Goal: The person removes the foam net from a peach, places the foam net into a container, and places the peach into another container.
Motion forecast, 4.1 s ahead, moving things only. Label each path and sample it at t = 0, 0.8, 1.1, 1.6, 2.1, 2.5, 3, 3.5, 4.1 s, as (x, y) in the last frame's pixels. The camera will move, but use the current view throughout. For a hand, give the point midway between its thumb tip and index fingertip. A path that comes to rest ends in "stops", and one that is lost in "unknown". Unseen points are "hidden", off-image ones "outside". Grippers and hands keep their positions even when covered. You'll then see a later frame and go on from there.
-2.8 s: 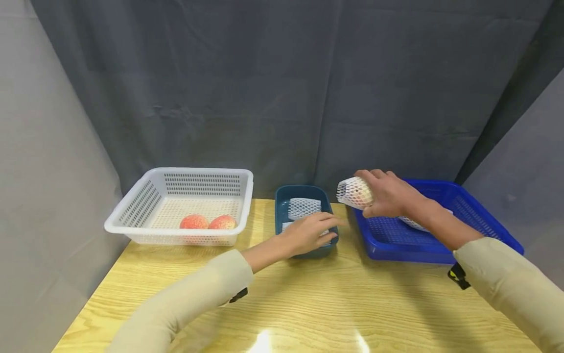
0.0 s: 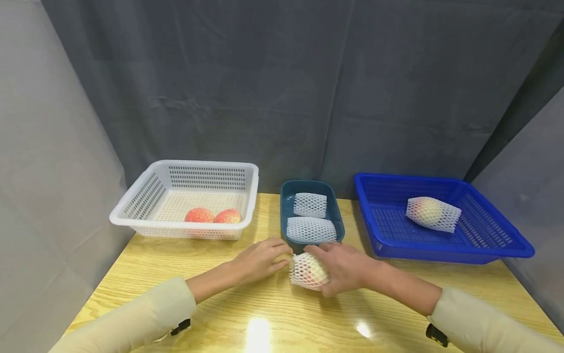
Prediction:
peach: (313, 272) (314, 270) (314, 271) (318, 272) (315, 271) (311, 270) (314, 259) (317, 249) (310, 253)
white foam net: (309, 272) (312, 270) (314, 271) (318, 272) (315, 271) (309, 270) (311, 259) (313, 249) (311, 252)
left hand: (299, 258) (301, 257) (298, 258) (288, 257) (292, 261) (295, 259) (299, 241) (303, 242) (317, 253)
right hand: (321, 266) (322, 266) (329, 266) (344, 267) (328, 267) (321, 268) (324, 258) (326, 248) (320, 249)

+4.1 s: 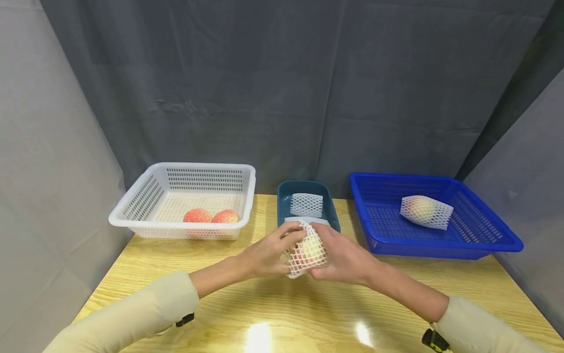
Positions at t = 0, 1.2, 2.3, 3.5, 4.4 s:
peach: (307, 251) (267, 222) (240, 208) (207, 193) (184, 194)
white foam net: (308, 250) (305, 209) (298, 224) (292, 221) (308, 223)
left hand: (313, 251) (273, 224) (248, 210) (218, 194) (197, 192)
right hand: (315, 246) (325, 208) (310, 222) (292, 215) (257, 216)

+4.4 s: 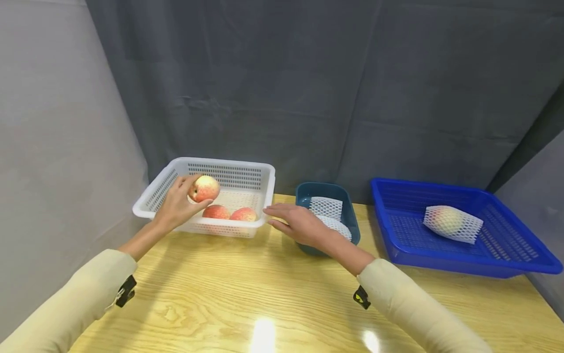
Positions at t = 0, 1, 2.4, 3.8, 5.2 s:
peach: (204, 190) (195, 200) (192, 209) hidden (190, 210)
left hand: (217, 189) (210, 196) (208, 206) (231, 187) (302, 192)
right hand: (275, 216) (259, 222) (258, 223) (271, 206) (320, 199)

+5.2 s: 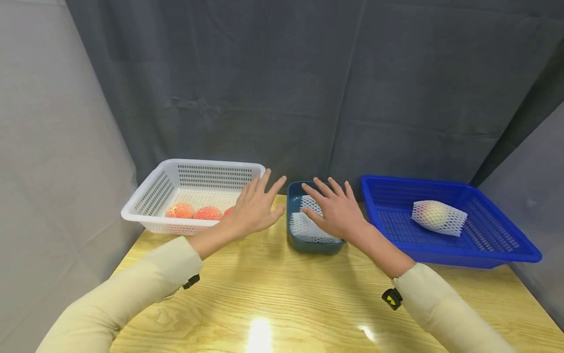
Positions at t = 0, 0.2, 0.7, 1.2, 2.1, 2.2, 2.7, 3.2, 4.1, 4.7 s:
left hand: (293, 191) (303, 194) (322, 201) (337, 209) (374, 223) (379, 225) (396, 232) (405, 236) (408, 242) (408, 243)
right hand: (312, 198) (318, 197) (340, 198) (360, 204) (387, 207) (389, 208) (400, 209) (411, 212) (433, 214) (439, 213)

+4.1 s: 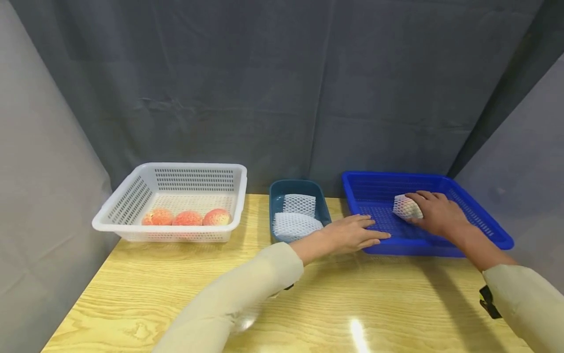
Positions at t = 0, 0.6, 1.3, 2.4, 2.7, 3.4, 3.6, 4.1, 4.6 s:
peach wrapped in white foam net: (412, 207) (411, 207) (411, 208) (411, 213) (410, 213) (404, 198) (404, 196) (403, 194) (392, 196)
right hand: (412, 208) (418, 206) (422, 208) (420, 214) (418, 214) (410, 200) (409, 199) (409, 196) (397, 197)

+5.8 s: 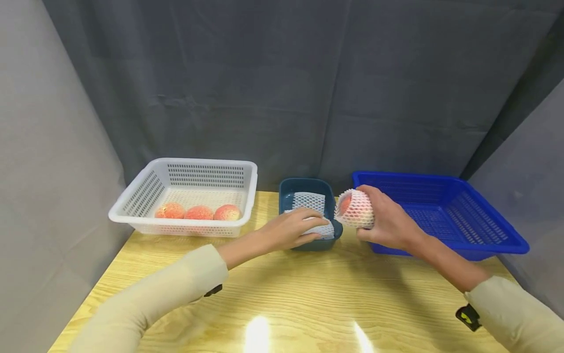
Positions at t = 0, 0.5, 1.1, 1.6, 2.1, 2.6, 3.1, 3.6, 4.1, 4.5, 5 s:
peach wrapped in white foam net: (356, 209) (342, 232) (331, 257) (321, 268) (317, 268) (318, 265) stops
left hand: (330, 229) (314, 239) (310, 249) (304, 255) (303, 257) (302, 258) (300, 258) (298, 257) (290, 251) (284, 248) (279, 249)
right hand: (364, 210) (350, 231) (340, 253) (331, 265) (326, 263) (328, 259) (331, 258) (334, 255) (343, 249) (351, 251) (355, 255)

